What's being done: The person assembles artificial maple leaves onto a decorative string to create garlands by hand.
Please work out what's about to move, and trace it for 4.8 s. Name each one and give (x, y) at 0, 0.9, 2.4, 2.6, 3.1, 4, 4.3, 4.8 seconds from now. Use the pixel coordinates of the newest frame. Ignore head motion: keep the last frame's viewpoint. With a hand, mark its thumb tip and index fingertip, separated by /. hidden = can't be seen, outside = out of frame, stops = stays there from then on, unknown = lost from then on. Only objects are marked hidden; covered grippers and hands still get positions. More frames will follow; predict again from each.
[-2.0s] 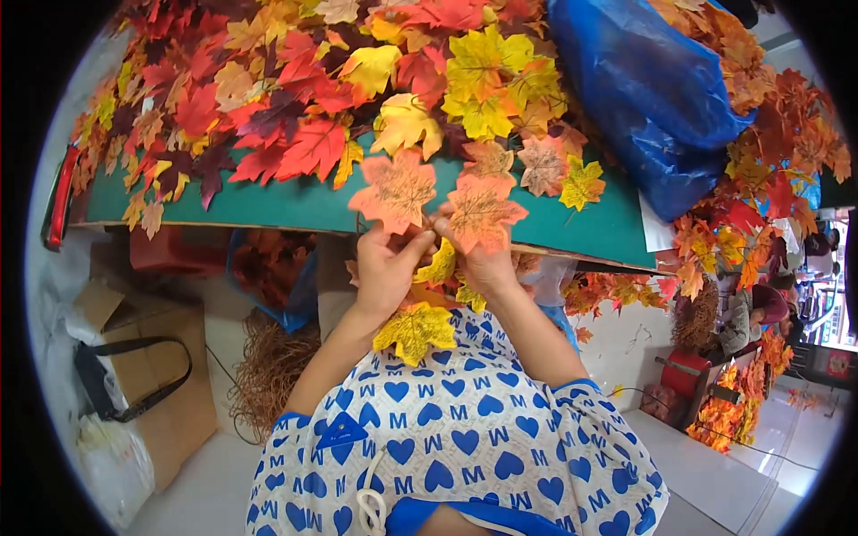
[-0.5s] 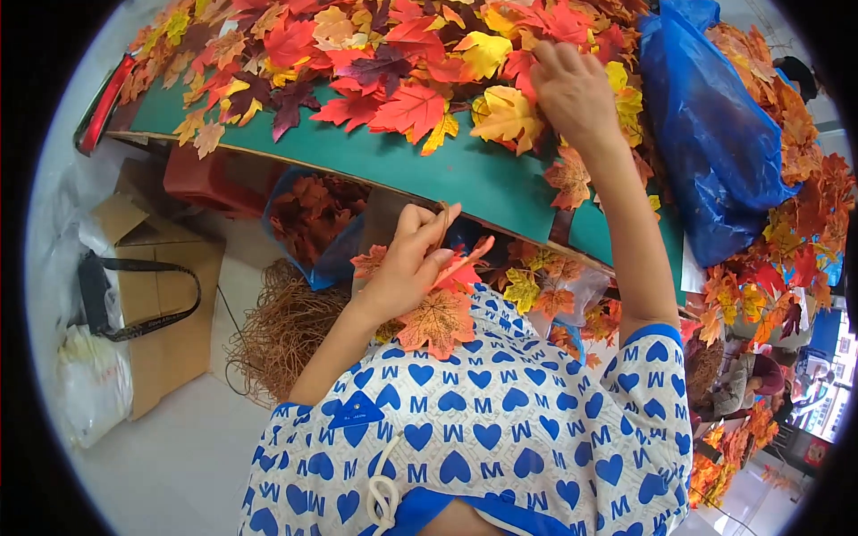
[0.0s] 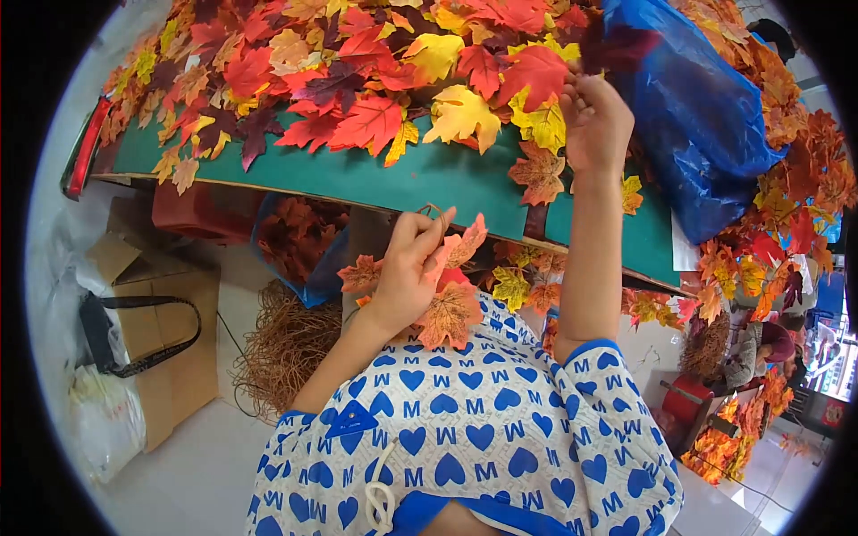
string garland with maple leaves: (440, 275) (424, 281) (421, 274) (420, 274) (434, 293) (380, 303) (443, 304) (481, 309)
red maple leaf: (534, 76) (430, 159) (454, 181) (435, 183) (406, 265) (317, 316) (419, 332) (517, 332)
dark purple maple leaf: (617, 50) (481, 194) (494, 201) (479, 203) (486, 217) (358, 275) (498, 268) (534, 269)
orange speckled maple leaf: (538, 173) (538, 173) (538, 173) (538, 173) (538, 173) (538, 173) (531, 169) (537, 205)
bunch of yellow speckled maple leaves: (544, 110) (544, 110) (544, 110) (544, 110) (544, 110) (544, 110) (544, 110) (545, 73)
left hand: (445, 253)/(454, 212) (434, 231)/(427, 190) (438, 237)/(435, 191) (442, 241)/(439, 194) (417, 224)/(437, 226) (302, 271)/(318, 253) (420, 295)/(421, 274) (501, 297)/(501, 293)
right hand: (583, 76)/(570, 69) (450, 207)/(440, 218) (445, 219)/(438, 231) (445, 228)/(441, 237) (456, 257)/(450, 253) (522, 202)/(531, 170) (544, 200)/(546, 176) (520, 138)/(552, 97)

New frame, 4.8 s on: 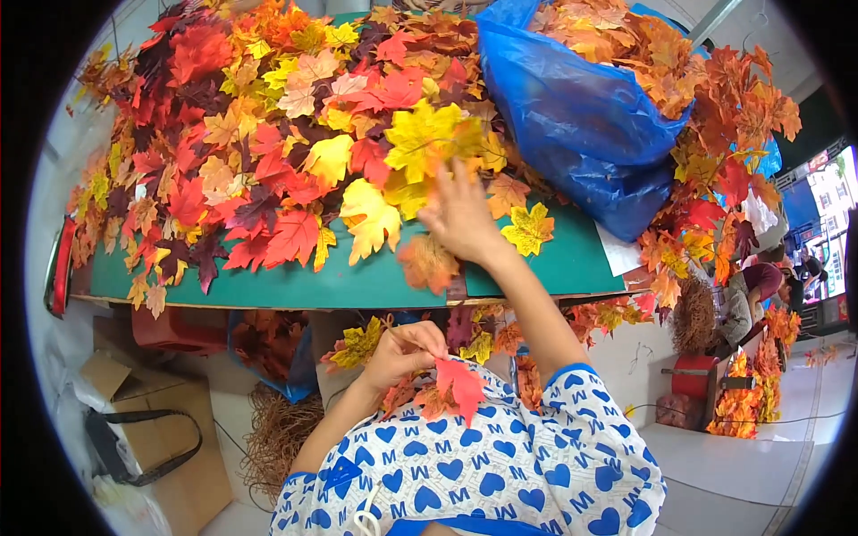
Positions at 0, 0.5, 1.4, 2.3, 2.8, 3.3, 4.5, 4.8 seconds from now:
string garland with maple leaves: (422, 375) (414, 362) (413, 371) (419, 356) (417, 355) (417, 359) (412, 364) (399, 367)
red maple leaf: (460, 386) (438, 373) (410, 381) (453, 340) (453, 333) (453, 345) (446, 364) (436, 363)
yellow-orange maple leaf: hidden hidden hidden (424, 289) (425, 282) (427, 301) (414, 321) hidden
yellow-orange maple leaf: hidden hidden hidden (472, 295) (476, 298) (471, 298) (464, 319) (474, 320)
left hand: (437, 360)/(437, 357) (417, 339)/(419, 337) (401, 349)/(404, 335) (426, 318)/(409, 288) (432, 318)/(414, 283) (429, 317)/(412, 283) (426, 338)/(398, 277) (424, 331)/(401, 277)
right hand: (424, 212)/(443, 164) (454, 210)/(455, 188) (484, 109)/(486, 108) (441, 297)/(437, 288) (438, 297)/(441, 299) (446, 305)/(449, 291) (444, 338)/(440, 330) (405, 345)/(390, 315)

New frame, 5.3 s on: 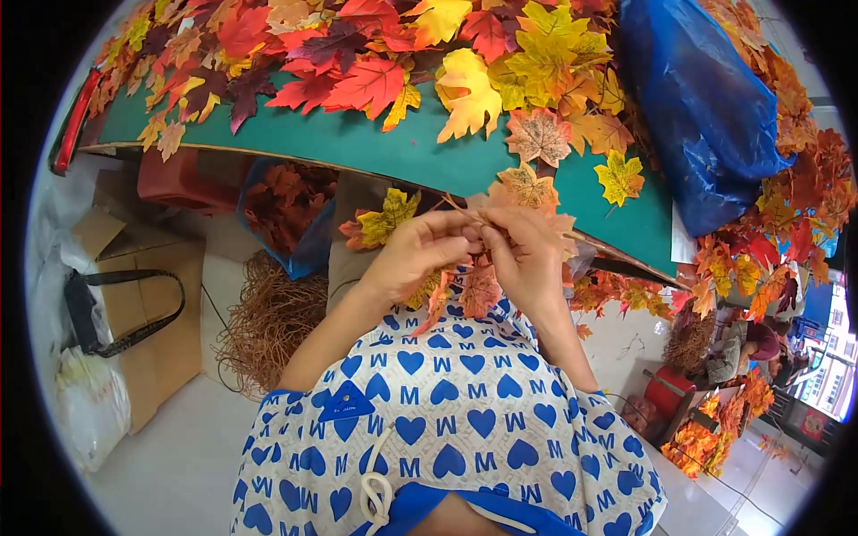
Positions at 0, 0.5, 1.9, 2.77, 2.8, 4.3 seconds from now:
string garland with maple leaves: (459, 272) (443, 263) (475, 257) stops
red maple leaf: (475, 269) (456, 259) (497, 284) (484, 280) stops
yellow-orange maple leaf: (560, 234) hidden hidden (492, 232) (493, 232) (494, 241)
pale pink speckled maple leaf: (539, 137) (539, 137) (520, 152) (508, 141) (507, 141) (482, 153)
orange speckled maple leaf: (524, 192) (524, 192) (473, 223) (562, 168) (563, 171) (552, 197)
left hand: (466, 241)/(476, 212) (415, 210)/(434, 204) (493, 202)/(493, 160) (490, 200)/(493, 166) (491, 201)/(494, 166) (497, 205)/(494, 168)
right hand: (491, 229)/(490, 210) (486, 240)/(481, 225) (507, 219)/(496, 197) (544, 177)/(530, 161) (545, 177)/(531, 161) (518, 194)/(521, 183)

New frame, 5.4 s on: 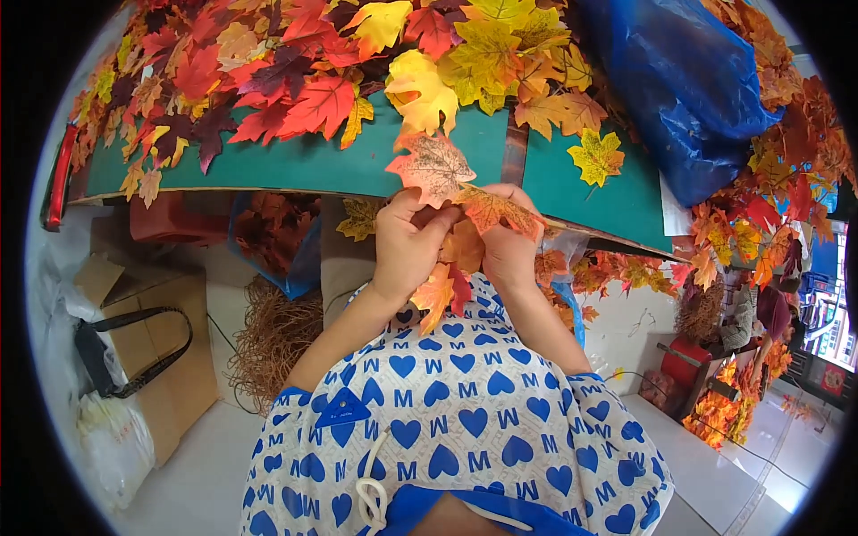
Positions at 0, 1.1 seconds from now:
string garland with maple leaves: (449, 265) (415, 270)
yellow-orange maple leaf: (433, 296) (395, 308)
pale pink speckled maple leaf: (432, 169) (409, 167)
orange speckled maple leaf: (499, 210) (429, 258)
left hand: (452, 209)/(451, 199) (419, 225)/(422, 202)
right hand: (470, 209)/(479, 194) (469, 269)/(459, 252)

